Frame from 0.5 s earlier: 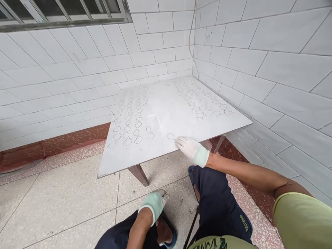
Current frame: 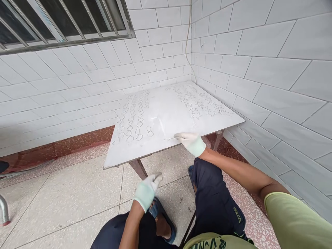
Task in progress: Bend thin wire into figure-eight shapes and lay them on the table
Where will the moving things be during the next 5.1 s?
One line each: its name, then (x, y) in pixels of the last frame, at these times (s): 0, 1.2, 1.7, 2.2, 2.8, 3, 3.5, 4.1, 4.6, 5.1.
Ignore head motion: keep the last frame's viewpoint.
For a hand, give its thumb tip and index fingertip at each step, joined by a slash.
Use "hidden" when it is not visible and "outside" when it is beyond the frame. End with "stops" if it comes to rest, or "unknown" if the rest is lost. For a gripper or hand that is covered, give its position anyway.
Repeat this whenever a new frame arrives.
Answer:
thin bent metal wire: (171, 138) (142, 148) (146, 151) (130, 160) (137, 147) (136, 149) (140, 151) (131, 157) (124, 156) (126, 151)
right hand: (178, 136)/(172, 136) (146, 142)/(142, 144) (147, 149)/(146, 153) (145, 157)/(145, 162) (142, 150)/(140, 152) (140, 152)/(139, 155) (142, 147)/(144, 151) (137, 165)/(139, 165) (133, 164)/(130, 167) (143, 145)/(138, 136)

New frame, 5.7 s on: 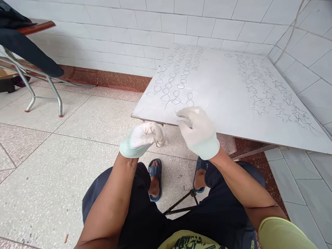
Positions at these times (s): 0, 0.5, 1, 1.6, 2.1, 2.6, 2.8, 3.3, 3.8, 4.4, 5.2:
thin bent metal wire: (168, 111) (158, 120) (164, 119) (165, 120) (175, 123) (180, 130) (178, 135) (175, 135) (178, 133) (172, 134) (172, 127)
left hand: (159, 138)/(156, 142) (162, 127)/(153, 139) (170, 126)/(164, 140) (166, 131)/(165, 140) (168, 132)/(169, 141) (164, 131)/(164, 121) (170, 137)/(169, 135) (171, 135)/(165, 143) (174, 136)/(172, 140) (172, 136)/(164, 143) (164, 126)/(166, 130)
right hand: (174, 123)/(169, 127) (161, 130)/(161, 138) (165, 132)/(169, 139) (172, 135)/(176, 145) (176, 136)/(180, 144) (191, 129)/(196, 140) (185, 136)/(190, 147) (181, 135)/(180, 147) (182, 130)/(189, 142) (178, 131)/(172, 140) (177, 126)/(171, 131)

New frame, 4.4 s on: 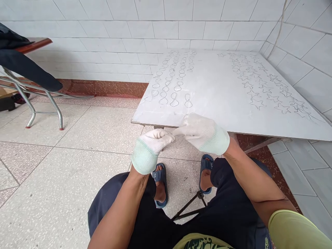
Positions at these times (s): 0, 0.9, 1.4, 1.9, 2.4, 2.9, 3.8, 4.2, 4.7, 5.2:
thin bent metal wire: (173, 136) (173, 128) (173, 130) (173, 130) (174, 131) (174, 130) (172, 128) (172, 127) (172, 129) (174, 126)
left hand: (173, 137)/(167, 145) (165, 128)/(167, 131) (171, 134)/(168, 136) (169, 132)/(168, 137) (175, 137)/(170, 143) (176, 133)/(175, 139) (170, 128)/(169, 135) (171, 128)/(169, 136) (169, 127)/(169, 135) (166, 122)/(170, 124)
right hand: (179, 132)/(174, 141) (178, 127)/(172, 133) (178, 128)/(173, 134) (176, 128)/(173, 134) (174, 130)/(172, 131) (173, 128)/(176, 134) (173, 131)/(172, 135) (171, 131)/(170, 137) (172, 132)/(171, 140) (176, 125)/(175, 136)

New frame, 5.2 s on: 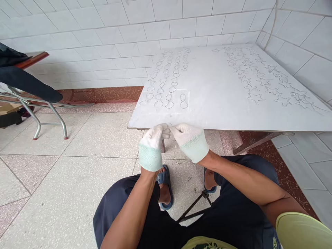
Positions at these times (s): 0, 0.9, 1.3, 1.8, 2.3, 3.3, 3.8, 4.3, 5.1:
thin bent metal wire: (170, 128) (169, 130) (168, 133) (169, 134) (166, 133) (165, 138) (167, 141) (168, 140) (169, 139)
left hand: (160, 125)/(166, 127) (168, 132)/(169, 135) (171, 138)/(169, 143) (170, 134)/(166, 144) (165, 132)/(164, 143) (163, 138)/(160, 145) (164, 142)/(164, 146) (164, 142)/(163, 147) (164, 141)/(163, 144)
right hand: (171, 127)/(171, 138) (170, 132)/(168, 137) (169, 132)/(172, 140) (168, 131)/(171, 141) (167, 134)/(167, 140) (167, 139)/(171, 144) (172, 141)/(176, 149) (173, 141)/(173, 142) (178, 137)/(176, 141)

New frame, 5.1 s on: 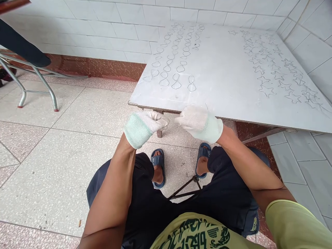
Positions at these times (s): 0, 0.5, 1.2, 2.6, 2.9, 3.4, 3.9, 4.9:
thin bent metal wire: (172, 121) (172, 120) (171, 117) (170, 114) (168, 113) (171, 112) (171, 113) (178, 115)
left hand: (166, 123)/(165, 126) (165, 123)/(164, 126) (167, 122)/(163, 128) (169, 118)/(169, 125) (166, 114)/(165, 121) (170, 114)/(167, 121) (170, 113)/(167, 121) (175, 120)/(174, 133)
right hand: (181, 121)/(178, 125) (180, 118)/(182, 125) (176, 114)/(175, 122) (173, 113)/(169, 119) (170, 115)/(171, 123) (171, 113)/(168, 120) (170, 115)/(168, 120) (182, 114)/(181, 120)

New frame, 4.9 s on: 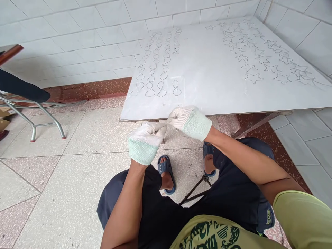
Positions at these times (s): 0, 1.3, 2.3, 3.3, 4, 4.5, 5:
thin bent metal wire: (166, 122) (166, 121) (161, 127) (164, 128) (164, 128) (165, 128) (168, 127)
left hand: (165, 128)/(165, 141) (160, 121)/(164, 122) (159, 124)/(156, 133) (162, 128)/(159, 136) (161, 127)/(158, 135) (164, 132)/(160, 133) (165, 129)/(164, 130)
right hand: (170, 120)/(171, 126) (170, 120)/(173, 127) (165, 128)/(162, 134) (167, 129)/(172, 136) (173, 127)/(176, 131) unknown

